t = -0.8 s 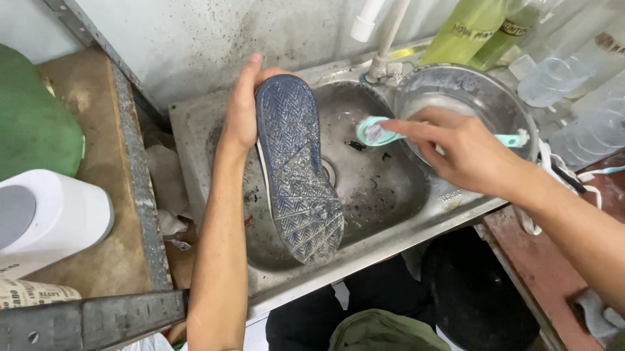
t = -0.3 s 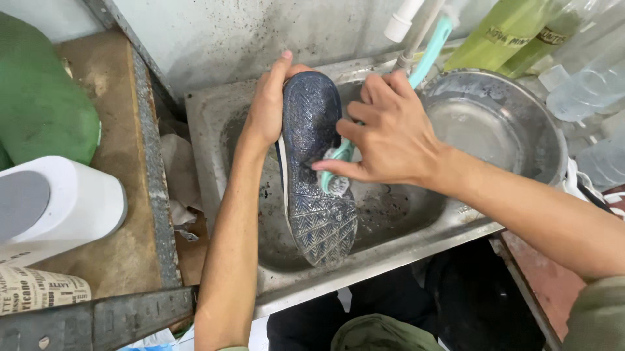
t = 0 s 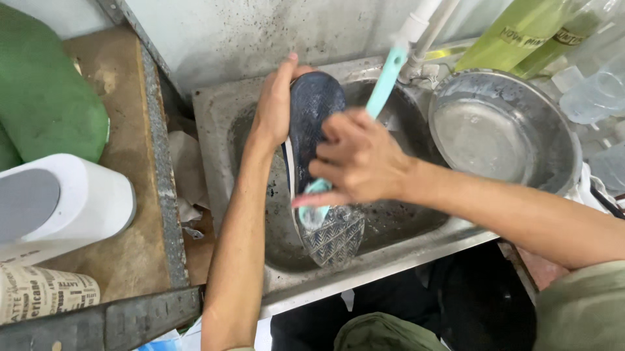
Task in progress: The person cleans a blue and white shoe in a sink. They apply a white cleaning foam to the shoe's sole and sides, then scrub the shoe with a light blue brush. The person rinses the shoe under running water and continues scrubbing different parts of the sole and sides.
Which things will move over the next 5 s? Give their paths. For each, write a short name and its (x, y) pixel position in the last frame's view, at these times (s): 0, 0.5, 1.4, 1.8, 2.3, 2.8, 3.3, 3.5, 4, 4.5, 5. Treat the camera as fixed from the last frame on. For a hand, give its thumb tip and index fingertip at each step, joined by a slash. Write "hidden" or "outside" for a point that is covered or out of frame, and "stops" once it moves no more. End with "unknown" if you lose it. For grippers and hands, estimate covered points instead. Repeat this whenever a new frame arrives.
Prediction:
blue and white shoe: (318, 168) (317, 170) (313, 172) (304, 177) (302, 190) (304, 180) (304, 185) (300, 185) (313, 190) (310, 196) (306, 190)
light blue scrub brush: (359, 134) (359, 130) (397, 190) (398, 194) (386, 208) (401, 184) (389, 183) (374, 191) (558, 175) (408, 248) (375, 221)
left hand: (296, 61)/(330, 93) (295, 64)/(326, 92) (283, 66)/(314, 95) (254, 71)/(293, 94) (243, 81)/(278, 96) (245, 80)/(281, 97) (242, 84)/(283, 97) (240, 86)/(281, 101) (260, 79)/(295, 107) (259, 83)/(276, 130) (258, 74)/(240, 153)
right hand: (296, 210)/(338, 175) (308, 217)/(342, 167) (337, 231)/(365, 204) (344, 231)/(363, 211) (334, 216)/(363, 217) (344, 199)/(373, 203) (339, 195)/(362, 200) (326, 200)/(352, 205) (499, 157)/(502, 144) (397, 243)/(382, 203) (360, 232)/(344, 197)

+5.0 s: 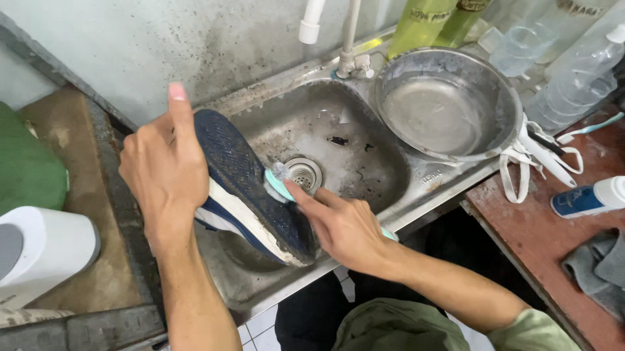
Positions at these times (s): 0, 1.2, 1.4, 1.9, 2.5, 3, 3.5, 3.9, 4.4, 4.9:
light blue scrub brush: (330, 207) (336, 234) (314, 200) (340, 233) (336, 225) (315, 194) (469, 127) (493, 115) (482, 138) (492, 141)
left hand: (174, 99)/(180, 171) (172, 102)/(200, 161) (171, 102)/(189, 167) (177, 103)/(200, 161) (175, 104)/(187, 169) (175, 106)/(185, 167) (172, 108)/(233, 123) (170, 106)/(232, 125) (172, 106)/(231, 123) (206, 145)/(223, 127)
right hand: (320, 220)/(295, 191) (321, 239)/(296, 218) (297, 217)/(276, 191) (322, 236)/(300, 214) (314, 234)/(293, 211) (302, 206)/(278, 185) (439, 127)/(432, 104) (457, 124)/(439, 116) (475, 135)/(458, 123) (572, 145)/(564, 115)

